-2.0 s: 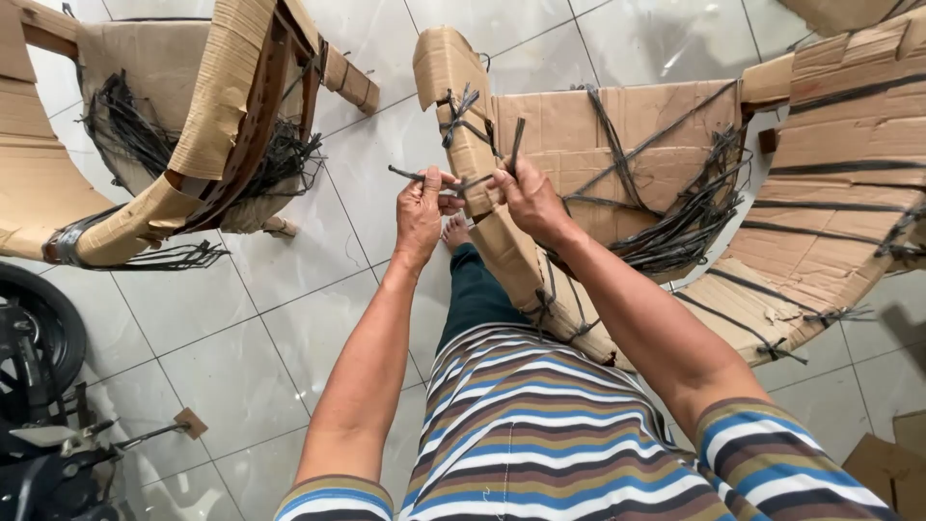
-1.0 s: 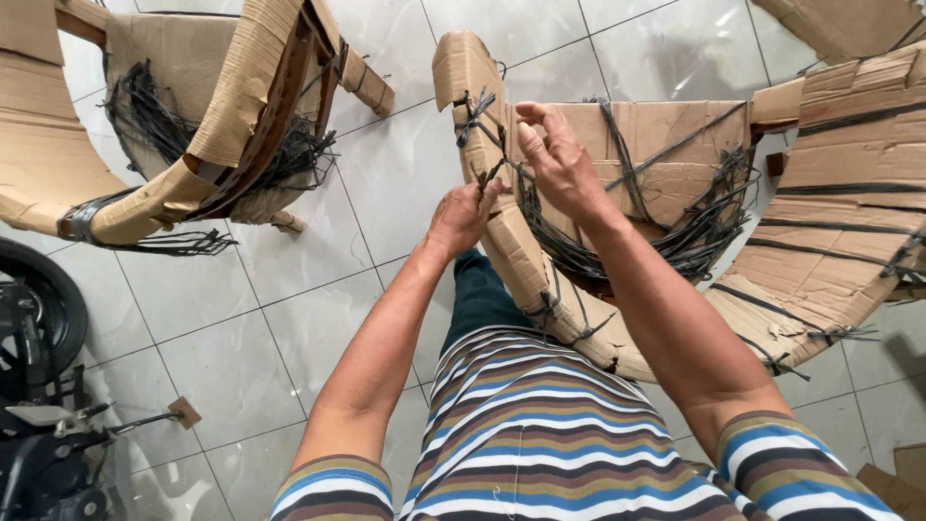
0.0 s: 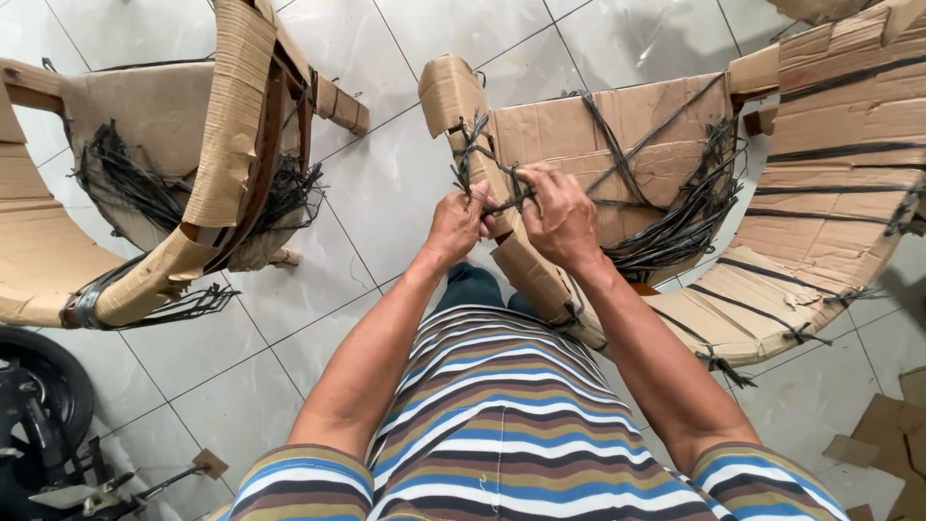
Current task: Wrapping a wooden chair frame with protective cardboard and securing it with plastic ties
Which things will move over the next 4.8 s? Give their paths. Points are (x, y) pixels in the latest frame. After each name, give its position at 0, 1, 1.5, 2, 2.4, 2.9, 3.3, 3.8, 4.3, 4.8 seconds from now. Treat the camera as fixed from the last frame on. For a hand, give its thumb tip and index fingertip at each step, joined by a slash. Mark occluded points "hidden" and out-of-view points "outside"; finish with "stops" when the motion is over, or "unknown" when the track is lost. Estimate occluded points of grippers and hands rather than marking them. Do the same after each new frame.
black plastic tie: (499, 205) (496, 194) (487, 213) (488, 217) (489, 219) (497, 216) (496, 216) (511, 204) (496, 195) (488, 187)
left hand: (487, 181)/(498, 210) (501, 162)/(486, 187) (498, 229)/(483, 223) (468, 238)/(459, 249) (446, 231)/(445, 243) (485, 222)/(475, 226) (476, 236)/(472, 245) (505, 218)/(509, 200) (500, 207)/(503, 206) (490, 211)/(475, 181)
right hand: (531, 204)/(520, 175) (494, 218)/(495, 219) (492, 216)/(487, 227) (507, 202)/(508, 202) (517, 207)/(517, 213) (516, 203)/(521, 205) (531, 205)/(530, 211) (520, 202)/(523, 210) (506, 202)/(500, 206) (495, 199)/(494, 201)

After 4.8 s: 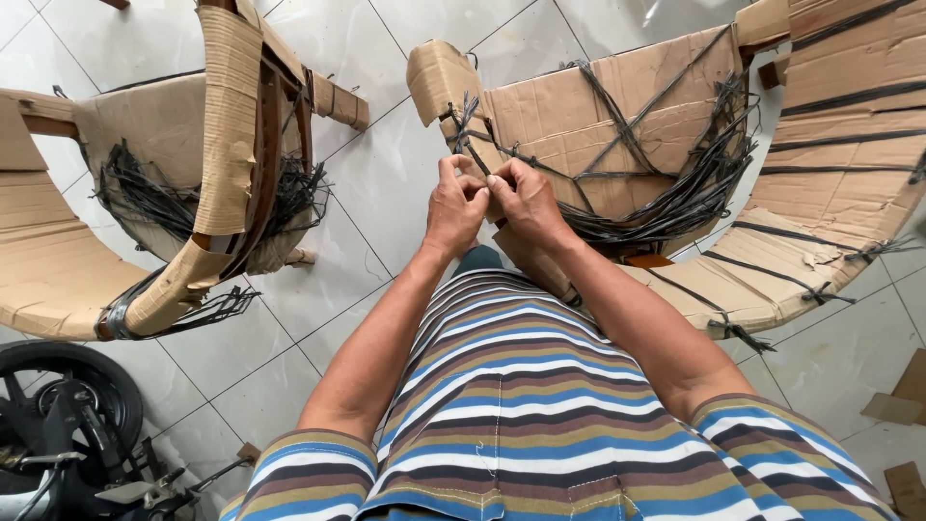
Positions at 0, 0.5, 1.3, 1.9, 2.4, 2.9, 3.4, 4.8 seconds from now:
black plastic tie: (482, 168) (485, 177) (487, 190) (494, 189) (498, 179) stops
left hand: (486, 191)/(469, 163) (483, 198)/(476, 164) (491, 202)/(485, 192) (474, 202)/(471, 206) (517, 200)/(520, 194) (550, 204)/(542, 208) (552, 197)/(545, 205) (650, 167)/(666, 181)
right hand: (490, 179)/(489, 181) (490, 191)/(487, 182) (483, 191)/(481, 200) (505, 180)/(514, 184) (635, 207)/(632, 208) (652, 211)/(647, 210) (598, 232)/(600, 225) (664, 221)/(651, 228)

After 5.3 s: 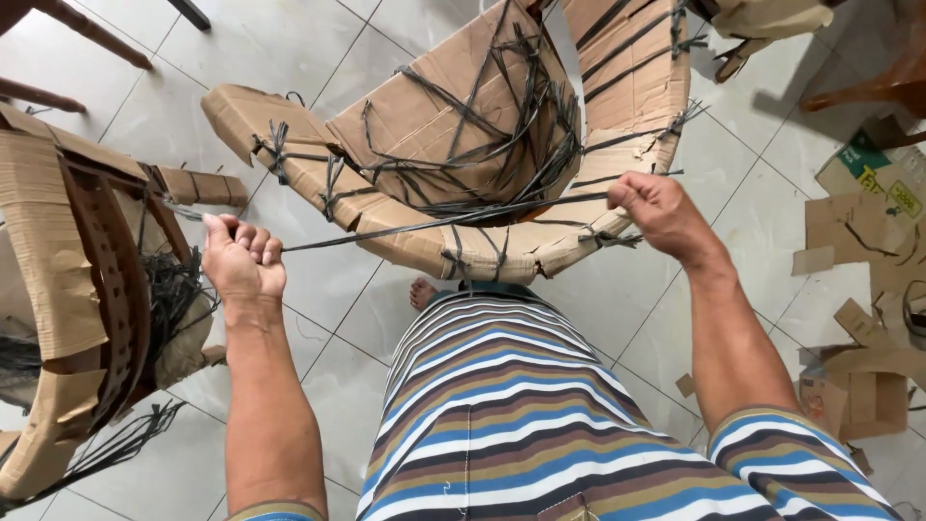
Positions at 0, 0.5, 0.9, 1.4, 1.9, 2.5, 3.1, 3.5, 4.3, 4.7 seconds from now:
black plastic tie: (449, 221) (448, 223) (417, 258) (560, 142) (430, 210) (372, 265) (405, 225) (412, 241) (420, 227) (398, 230)
left hand: (204, 215)/(230, 220) (275, 235)/(289, 226) (335, 231)/(353, 231) (378, 285)/(387, 284) (392, 268)/(402, 267) (364, 275)/(375, 269) (381, 247)/(392, 251) (421, 238)/(430, 242) (404, 233)/(409, 250) (403, 225)/(418, 240)
right hand: (609, 189)/(605, 211) (667, 197)/(673, 183) (425, 257)/(402, 257) (533, 109)/(527, 113) (438, 212)/(431, 218) (441, 173)/(447, 186) (430, 215)/(443, 217) (409, 241)/(419, 235) (438, 197)/(447, 205) (419, 235)/(398, 215)

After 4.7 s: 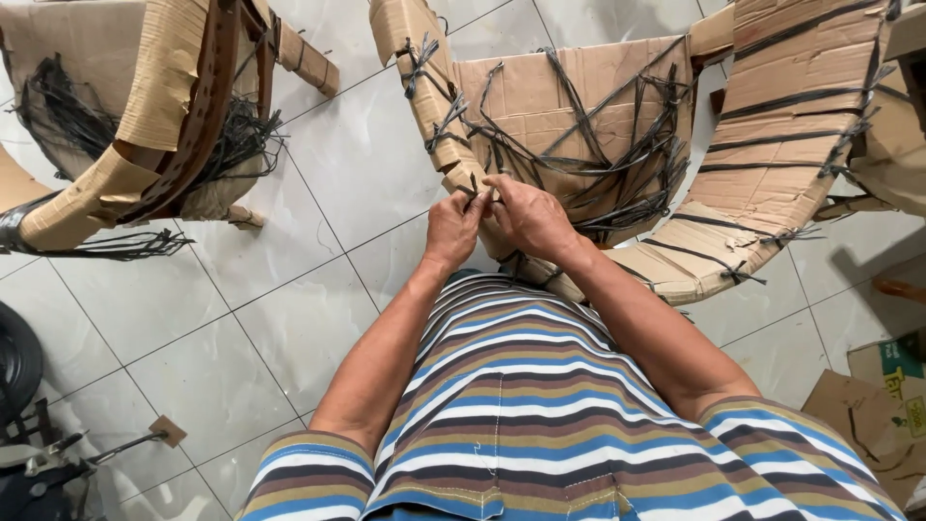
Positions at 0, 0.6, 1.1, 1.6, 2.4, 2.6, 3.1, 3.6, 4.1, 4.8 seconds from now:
black plastic tie: (479, 194) (470, 194) (480, 197) (478, 204) (490, 197) (490, 194) (484, 191) (471, 190) (463, 183) (463, 187)
left hand: (486, 191)/(490, 212) (463, 169)/(467, 196) (491, 221)/(477, 211) (461, 231)/(452, 240) (467, 196)/(471, 194) (476, 203)/(476, 192) (484, 205)/(486, 202) (473, 189)/(473, 193) (465, 184)/(468, 198) (473, 210)/(462, 184)
right hand: (496, 208)/(488, 180) (482, 210)/(479, 206) (479, 207)/(478, 213) (501, 180)/(507, 187) (542, 164)/(539, 183) (541, 162)/(536, 185) (489, 174)/(470, 168) (489, 191)/(485, 195) (478, 201)/(482, 197) (477, 193)/(475, 191)

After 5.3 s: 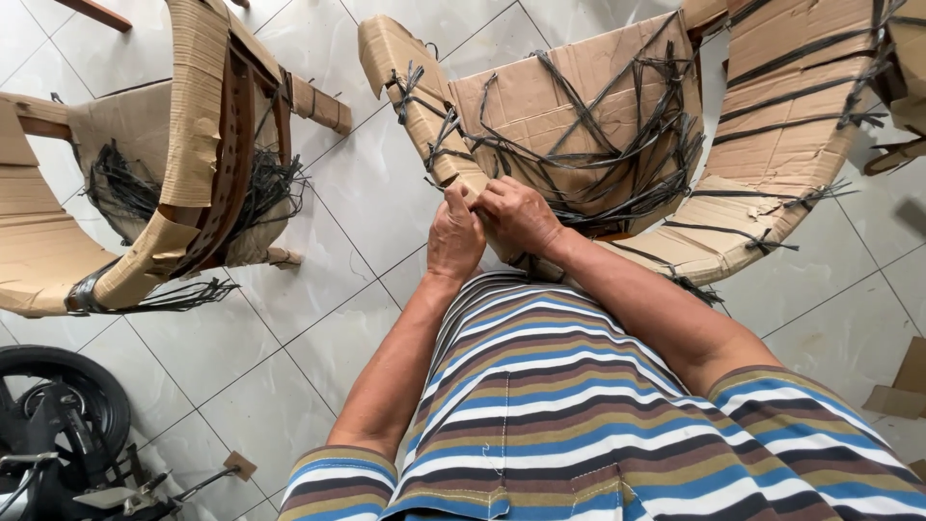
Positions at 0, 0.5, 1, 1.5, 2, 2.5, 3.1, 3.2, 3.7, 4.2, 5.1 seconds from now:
black plastic tie: hidden hidden hidden hidden hidden hidden hidden (592, 163) (608, 95) (539, 291) (644, 306)
left hand: (471, 215)/(464, 193) (472, 207)/(470, 205) (482, 210)/(473, 215) (474, 214)/(469, 219) (456, 224)/(451, 222) (453, 168)/(425, 177) (452, 159)/(431, 181) (452, 158)/(430, 179) (458, 160)/(417, 173) (466, 217)/(490, 216) (380, 355)/(407, 356)
right hand: (479, 209)/(482, 208) (483, 207)/(480, 212) (483, 207)/(483, 212) (477, 208)/(481, 208) (534, 183)/(538, 188) (610, 194)/(610, 196) (582, 187)/(579, 182) (582, 185)/(580, 182) (613, 116)/(614, 89) (564, 302)/(550, 288) (864, 214)/(871, 246)

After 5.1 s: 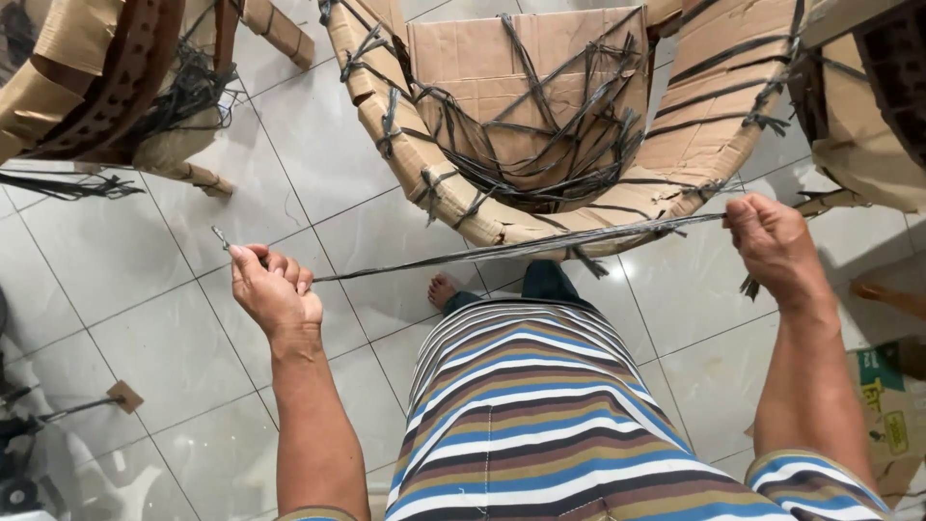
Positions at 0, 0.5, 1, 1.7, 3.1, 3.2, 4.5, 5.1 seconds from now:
black plastic tie: (514, 249) (647, 168) (642, 156) (600, 122) (466, 263) (472, 263) (520, 211) (505, 208)
left hand: (231, 248)/(264, 257) (396, 208)/(416, 217) (518, 192)/(517, 192) (455, 271)/(459, 270) (456, 293)/(460, 304) (457, 296)/(465, 310) (518, 213)/(517, 220) (515, 206)/(514, 212)
right hand: (731, 199)/(734, 234) (879, 93)/(879, 117) (567, 190)/(551, 194) (596, 121)/(595, 121) (549, 144)/(553, 158) (554, 145)/(563, 158) (526, 160)/(515, 176) (505, 179)/(508, 193)

